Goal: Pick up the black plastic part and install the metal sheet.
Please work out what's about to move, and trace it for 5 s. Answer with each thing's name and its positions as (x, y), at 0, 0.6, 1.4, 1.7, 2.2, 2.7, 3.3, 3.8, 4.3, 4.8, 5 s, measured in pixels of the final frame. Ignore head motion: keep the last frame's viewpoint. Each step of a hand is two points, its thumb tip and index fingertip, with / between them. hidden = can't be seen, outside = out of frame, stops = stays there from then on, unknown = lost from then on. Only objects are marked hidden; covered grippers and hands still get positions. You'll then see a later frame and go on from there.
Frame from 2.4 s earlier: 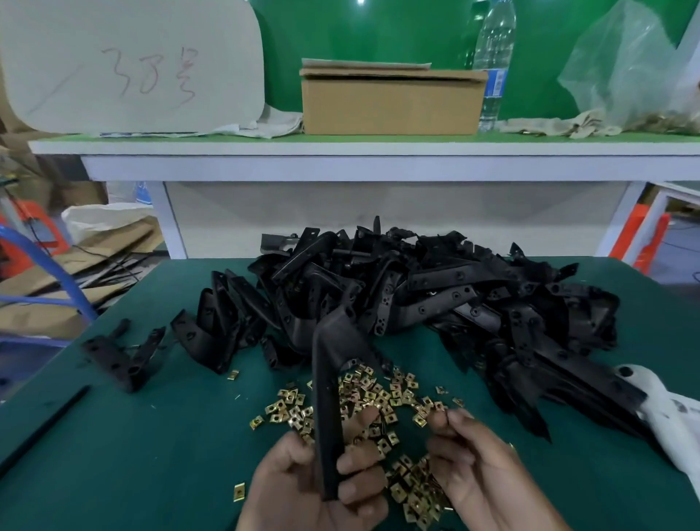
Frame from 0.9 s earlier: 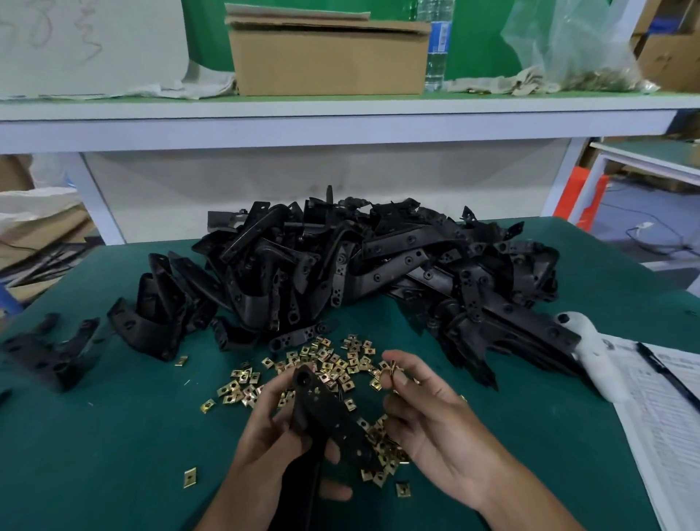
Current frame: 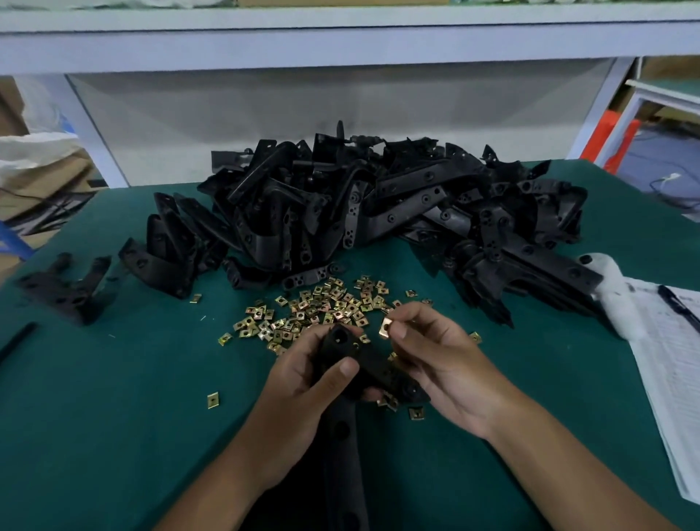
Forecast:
black angled plastic bracket: (345, 400) (348, 409) (342, 408) (340, 391) (327, 386) (329, 393) (326, 393) (331, 399) (327, 396) (329, 394) (334, 384)
small brass metal clip: (386, 327) (373, 341) (360, 349) (340, 330) (330, 332) (337, 334) (337, 333) (341, 339) (336, 334) (330, 331) (320, 323)
small brass metal clip: hidden hidden hidden (403, 324) (397, 319) (400, 316) (398, 316) (381, 347) (376, 347) (366, 351) (360, 337)
left hand: (357, 357)/(360, 336) (365, 370)/(362, 352) (358, 361)/(360, 330) (343, 339)/(350, 330) (348, 364)/(343, 318) (348, 362)/(357, 348) (352, 360)/(349, 340) (349, 365)/(347, 341) (356, 358)/(338, 338) (351, 349)/(331, 336) (336, 339)/(334, 328)
right hand: (392, 332)/(386, 322) (379, 340)/(379, 337) (374, 339)/(368, 347) (407, 343)/(390, 309) (402, 322)/(391, 311) (402, 318)/(403, 310) (398, 320)/(394, 311) (375, 343)/(390, 345) (384, 330)/(388, 346) (375, 348)/(373, 349) (364, 375)/(360, 336)

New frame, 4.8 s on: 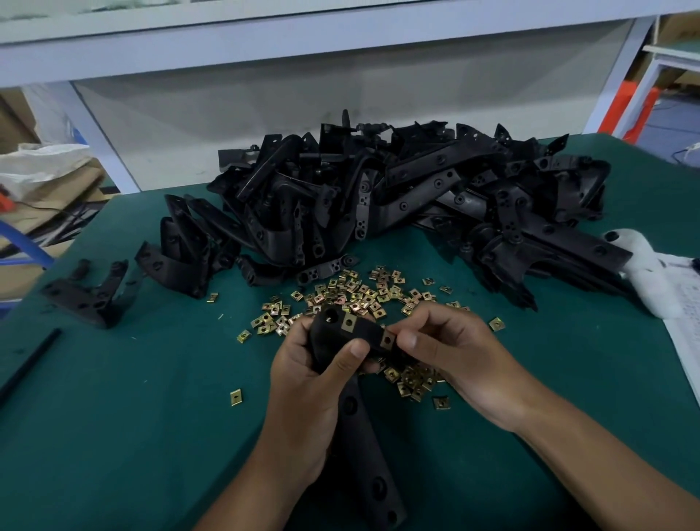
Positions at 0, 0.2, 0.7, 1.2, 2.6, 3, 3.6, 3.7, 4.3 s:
black angled plastic bracket: (351, 385) (357, 376) outside hidden hidden hidden hidden hidden hidden
black angled plastic bracket: (276, 243) (276, 243) (276, 243) (276, 243) (276, 243) (263, 242) (281, 312) (281, 333) (380, 429)
small brass metal clip: (349, 322) (338, 315) outside hidden hidden hidden hidden hidden hidden
small brass metal clip: (387, 340) (380, 327) outside hidden hidden hidden hidden hidden hidden
left hand: (371, 339)/(350, 327) (355, 330)/(352, 320) outside/(691, 406) unknown
right hand: (396, 337)/(394, 338) (387, 365)/(380, 325) outside unknown

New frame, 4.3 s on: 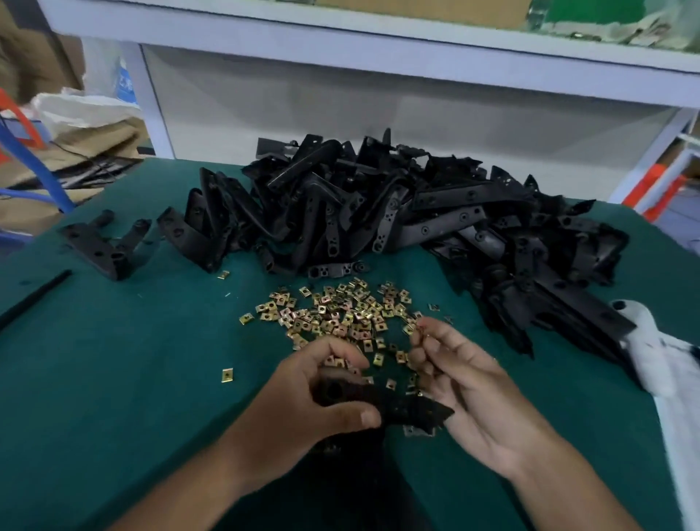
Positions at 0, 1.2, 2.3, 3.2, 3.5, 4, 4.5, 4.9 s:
black angled plastic bracket: (370, 438) (378, 466) (368, 430) (325, 419) (317, 437) (313, 449) (319, 460) (326, 445)
small brass metal clip: (421, 332) (388, 386) (365, 368) (352, 361) (335, 377) (341, 387) (362, 394) (351, 377)
small brass metal clip: hidden hidden (435, 370) (417, 367) (404, 365) (399, 363) (399, 361) (389, 388)
left hand: (386, 419)/(366, 374) (376, 424)/(385, 375) (367, 381)/(359, 353) (354, 365)/(358, 349) (367, 374)/(347, 373) (381, 398)/(367, 373) (387, 451)/(377, 354) (378, 438)/(363, 358)
right hand: (423, 348)/(407, 324) (397, 382)/(395, 381) (440, 385)/(419, 345) (418, 363)/(407, 351) (412, 370)/(394, 343) (402, 360)/(386, 358) (404, 363)/(388, 348) (393, 387)/(386, 382)

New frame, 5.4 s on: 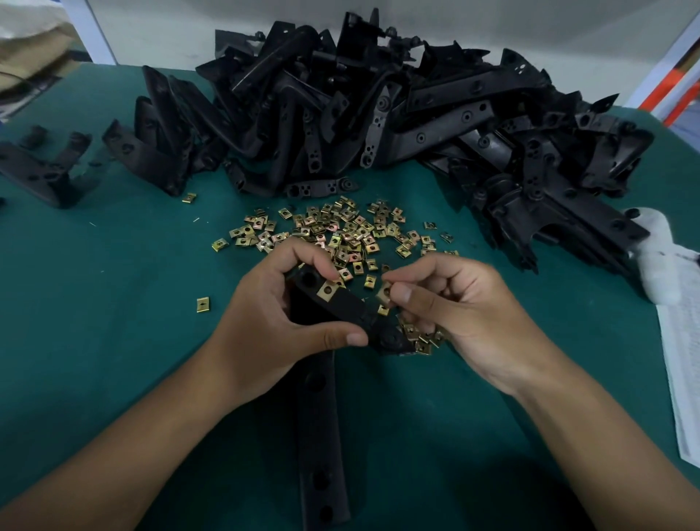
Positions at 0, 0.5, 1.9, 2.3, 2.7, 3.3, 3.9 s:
black angled plastic bracket: (260, 183) (260, 183) (260, 183) (260, 183) (260, 183) (250, 184) (216, 167)
small brass metal clip: (327, 290) (323, 284) outside hidden hidden hidden hidden
small brass metal clip: (386, 292) (368, 304) hidden hidden hidden hidden hidden
left hand: (366, 342)/(332, 280) (363, 323)/(328, 271) outside unknown
right hand: (396, 293)/(384, 283) (397, 289)/(366, 289) unknown

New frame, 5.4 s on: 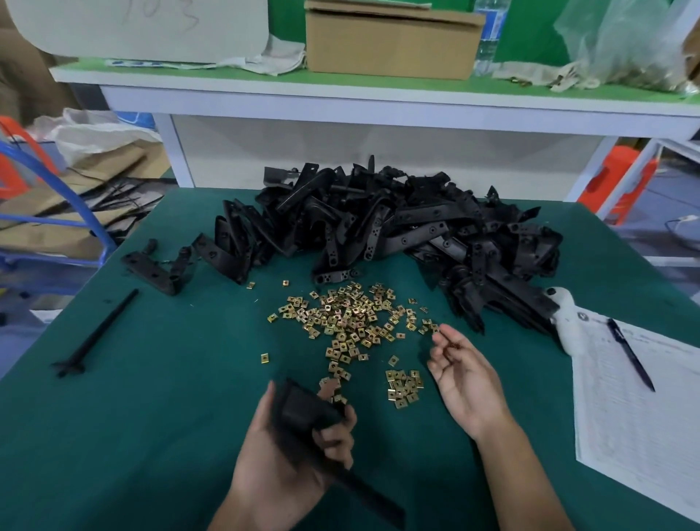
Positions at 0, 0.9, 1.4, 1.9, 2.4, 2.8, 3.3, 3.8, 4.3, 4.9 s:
black angled plastic bracket: (317, 443) (339, 445) (314, 443) (307, 441) (305, 446) (304, 432) (325, 433) (335, 432) (323, 431) (327, 432)
small brass metal clip: (435, 330) (385, 360) (364, 373) (345, 388) (345, 400) (333, 378) (329, 382) (324, 389) (313, 383) (318, 387)
small brass metal clip: hidden hidden hidden hidden hidden hidden hidden hidden (409, 389) (399, 374)
left hand: (288, 373)/(339, 379) (350, 411)/(348, 398) (329, 397)/(336, 375) (327, 396)/(334, 379) (333, 404)/(341, 394) (324, 390)/(327, 383) (324, 392)/(327, 367) (332, 404)/(327, 382) (320, 394)/(316, 377) (324, 399)/(319, 377)
right hand: (442, 352)/(435, 329) (383, 359)/(383, 360) (367, 372)/(357, 371) (349, 385)/(347, 381) (347, 396)/(349, 394) (335, 382)/(338, 373) (333, 403)/(334, 362) (362, 404)/(353, 380) (402, 401)/(390, 359) (396, 378)/(387, 360)

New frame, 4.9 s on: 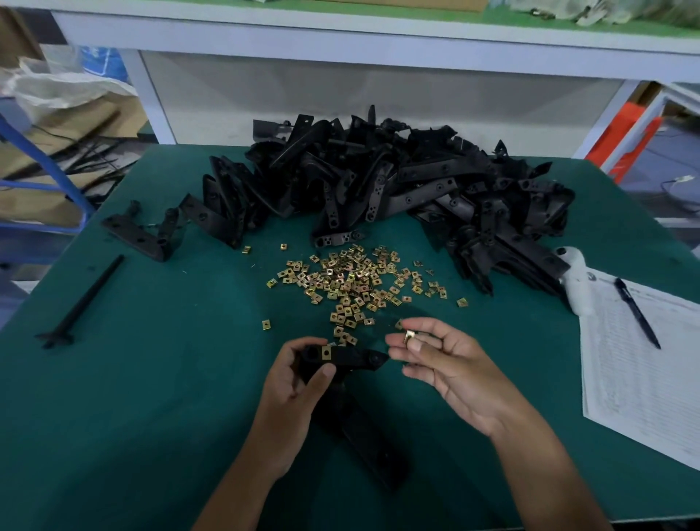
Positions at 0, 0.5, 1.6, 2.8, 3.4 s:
black angled plastic bracket: (342, 400) (344, 404) (346, 407) (393, 406) outside
small brass metal clip: (326, 353) (325, 359) (324, 359) (369, 365) outside
small brass metal clip: (410, 337) (359, 345) (358, 354) (402, 365) outside
left hand: (333, 364)/(326, 342) (344, 375)/(331, 349) (344, 374)/(333, 350) (376, 379)/(374, 355) outside
right hand: (408, 342)/(397, 324) (360, 341)/(359, 337) (352, 383)/(359, 349) (399, 381)/(405, 358) outside

